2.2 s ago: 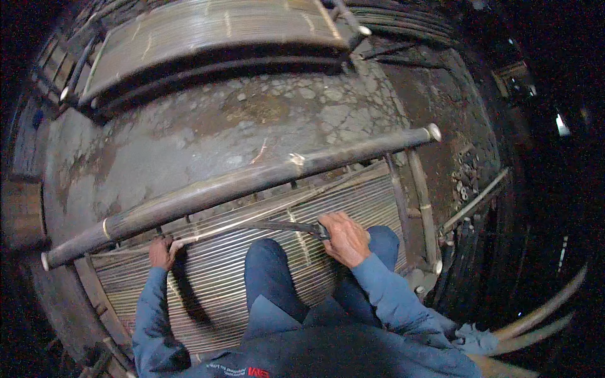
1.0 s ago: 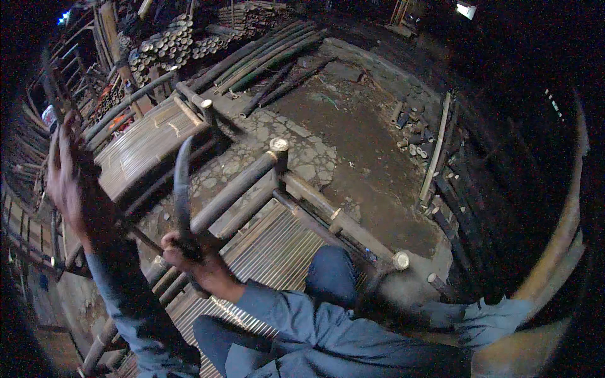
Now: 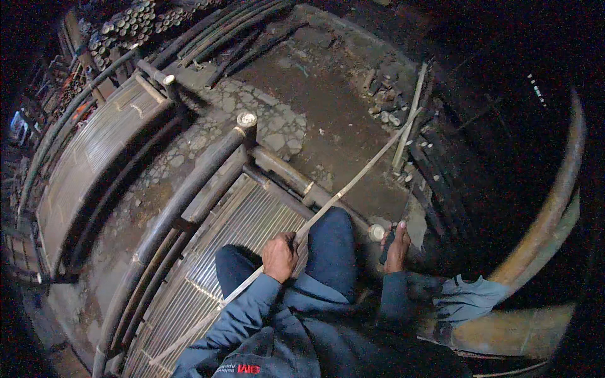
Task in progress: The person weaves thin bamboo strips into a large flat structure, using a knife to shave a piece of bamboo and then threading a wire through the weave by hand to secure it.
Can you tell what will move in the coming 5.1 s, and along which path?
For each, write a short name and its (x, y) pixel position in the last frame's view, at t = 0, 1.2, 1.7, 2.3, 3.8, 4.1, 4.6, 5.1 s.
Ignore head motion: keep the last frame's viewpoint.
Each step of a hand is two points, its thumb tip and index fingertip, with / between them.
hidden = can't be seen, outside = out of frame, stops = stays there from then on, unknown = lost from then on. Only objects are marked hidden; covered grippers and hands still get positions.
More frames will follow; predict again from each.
curved knife with dark handle: (397, 227) (327, 204) (339, 193) (334, 191) (338, 195) (340, 194) (363, 173) (421, 193)
long thin bamboo strip: (293, 241) (310, 220) (322, 214) (322, 220) (316, 213) (308, 231) (292, 269) (319, 215)
left hand: (295, 243)/(292, 238) (310, 229)/(305, 225) (322, 225)/(321, 216) (326, 223)/(319, 226) (325, 210)/(321, 206) (313, 234)/(311, 228) (276, 301)/(268, 305) (319, 217)/(320, 213)
right hand: (403, 221)/(390, 226) (337, 216)/(342, 210) (348, 205)/(351, 202) (345, 202)/(347, 202) (349, 207)/(352, 208) (348, 207)/(350, 209) (369, 180)/(370, 183) (411, 201)/(413, 202)

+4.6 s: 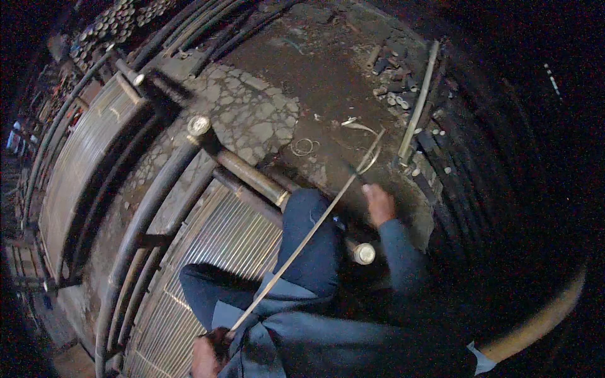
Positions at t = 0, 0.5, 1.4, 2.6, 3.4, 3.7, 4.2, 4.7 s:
curved knife with dark handle: (359, 178) (431, 201) (330, 200) (316, 211) (355, 201) (366, 198) (321, 209) (326, 204)
long thin bamboo strip: (255, 302) (288, 244) (241, 313) (273, 259) (247, 290) (269, 248) (278, 259) (263, 285)
left hand: (232, 337)/(227, 337) (288, 246)/(290, 240) (231, 336)/(228, 332) (276, 263)/(277, 252) (192, 334)/(188, 332) (272, 251)/(272, 246) (285, 256)/(280, 254) (275, 290)/(266, 283)
right hand: (365, 188)/(368, 191) (419, 212)/(422, 212) (339, 209)/(344, 209) (329, 223)/(334, 220) (422, 188)/(421, 192) (362, 204)/(365, 209) (332, 221)/(337, 221) (332, 216)/(338, 215)

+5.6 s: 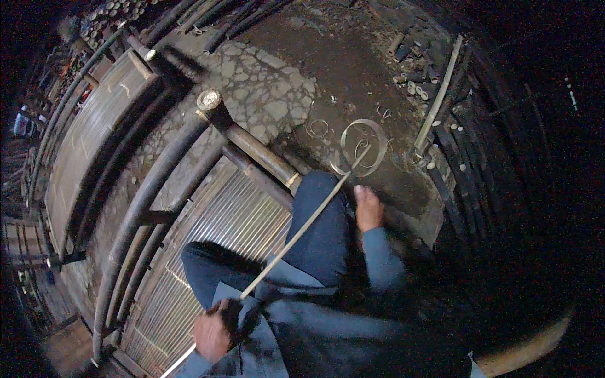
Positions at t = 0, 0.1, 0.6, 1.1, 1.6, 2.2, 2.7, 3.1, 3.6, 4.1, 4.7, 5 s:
curved knife with dark handle: (352, 178) (365, 171) (403, 179) (394, 175) (331, 193) (326, 196) (331, 193) (324, 191) (326, 193) (337, 181) (417, 162) (334, 181)
long thin bamboo strip: (246, 293) (240, 291) (258, 260) (274, 238) (279, 241) (276, 250) (263, 276) (273, 253) (252, 298) (254, 286) (249, 287) (275, 245)
left hand: (239, 315)/(237, 303) (229, 317)/(227, 308) (251, 278)/(255, 262) (273, 248)/(272, 237) (312, 218)/(307, 214) (291, 244)/(293, 234) (260, 294)/(254, 287) (300, 232)/(300, 224) (256, 310)/(251, 298) (258, 295)/(255, 284) (249, 295)/(246, 286) (292, 237)/(290, 230)
right hand: (358, 188)/(360, 192) (365, 180)/(366, 184) (403, 171)/(391, 182) (385, 163)/(388, 168) (337, 208)/(343, 209) (333, 207)/(339, 206) (336, 203)/(339, 199) (334, 204)/(337, 200) (335, 205)/(340, 203) (350, 188)/(358, 189) (406, 157)/(401, 167) (347, 188)/(352, 195)

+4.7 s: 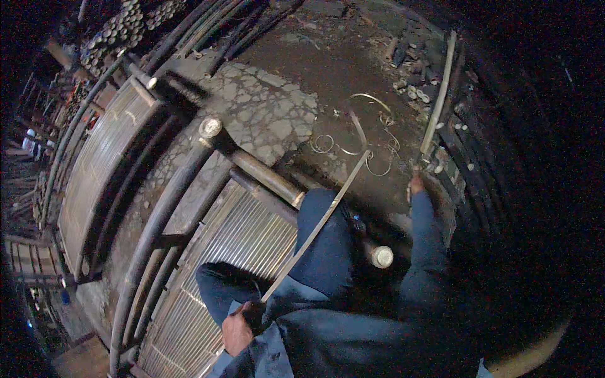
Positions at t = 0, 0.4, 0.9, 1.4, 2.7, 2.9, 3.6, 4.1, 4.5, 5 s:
curved knife with dark handle: (417, 168) (333, 198) (315, 206) (326, 203) (313, 209) (318, 204) (370, 183) (412, 161) (326, 203) (328, 200)
long thin bamboo strip: (257, 307) (280, 266) (288, 260) (265, 319) (298, 239) (279, 273) (271, 272) (279, 262) (297, 243) (261, 302)
left hand: (258, 315)/(254, 307) (295, 258)/(293, 251) (304, 245)/(300, 240) (272, 312)/(267, 313) (311, 219)/(311, 232) (287, 261)/(288, 274) (276, 273)/(278, 263) (257, 285)/(254, 278) (298, 248)/(297, 241) (243, 334)/(242, 332)
right hand: (405, 165)/(401, 174) (346, 205)/(352, 210) (325, 219)/(338, 219) (333, 211)/(342, 212) (328, 219)/(341, 217) (331, 215)/(339, 213) (367, 167)/(364, 176) (405, 143)/(403, 149) (333, 217)/(340, 214) (336, 203)/(343, 208)

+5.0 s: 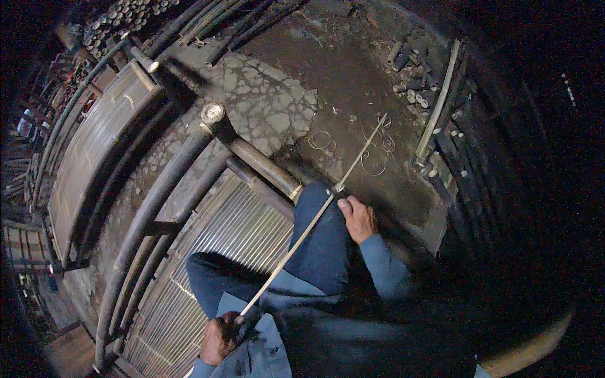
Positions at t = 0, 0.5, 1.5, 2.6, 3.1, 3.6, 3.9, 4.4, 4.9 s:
curved knife with dark handle: (337, 193) (392, 165) (401, 186) hidden (310, 235) hidden hidden hidden hidden
long thin bamboo strip: (261, 291) (265, 285) (276, 272) (80, 187) (71, 248) (72, 289) (74, 308) (138, 318) (148, 309)
left hand: (240, 323)/(239, 321) (220, 330)/(220, 332) (177, 331)/(178, 328) (70, 214)/(69, 207) unknown
right hand: (344, 197)/(350, 202) (383, 167)/(388, 171) (384, 187)/(388, 189) (331, 245)/(340, 228) (323, 244)/(332, 228) (115, 202)/(77, 196) (116, 185)/(97, 175) (207, 188)/(214, 177) (234, 193)/(244, 185)

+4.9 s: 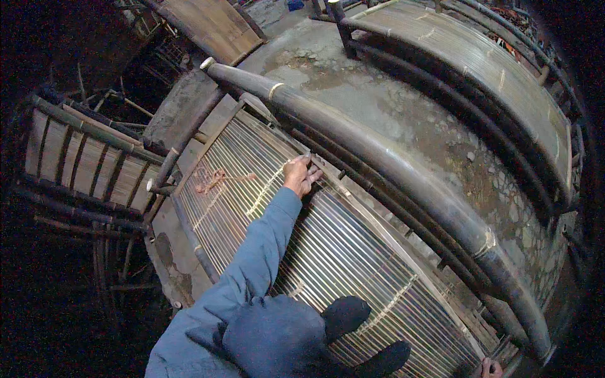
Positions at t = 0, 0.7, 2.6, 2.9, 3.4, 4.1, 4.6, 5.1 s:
long thin bamboo strip: (352, 203) (351, 206) (434, 265) (434, 265) (439, 268) (437, 273) stops
thin binding wire: hidden hidden hidden hidden (470, 323) (469, 338) (450, 321) hidden
left hand: (309, 153)/(311, 155) (308, 160)/(310, 159) (336, 187)/(338, 175) (341, 189)/(344, 179) (355, 198)/(359, 191) (357, 189)/(359, 183) (383, 212)/(384, 200) (425, 250)/(432, 234)
right hand: (489, 360)/(490, 363) (487, 352)/(489, 355) (479, 314)/(495, 309) (479, 316)/(493, 310) (485, 332)/(491, 333) (473, 351)/(470, 354) outside outside

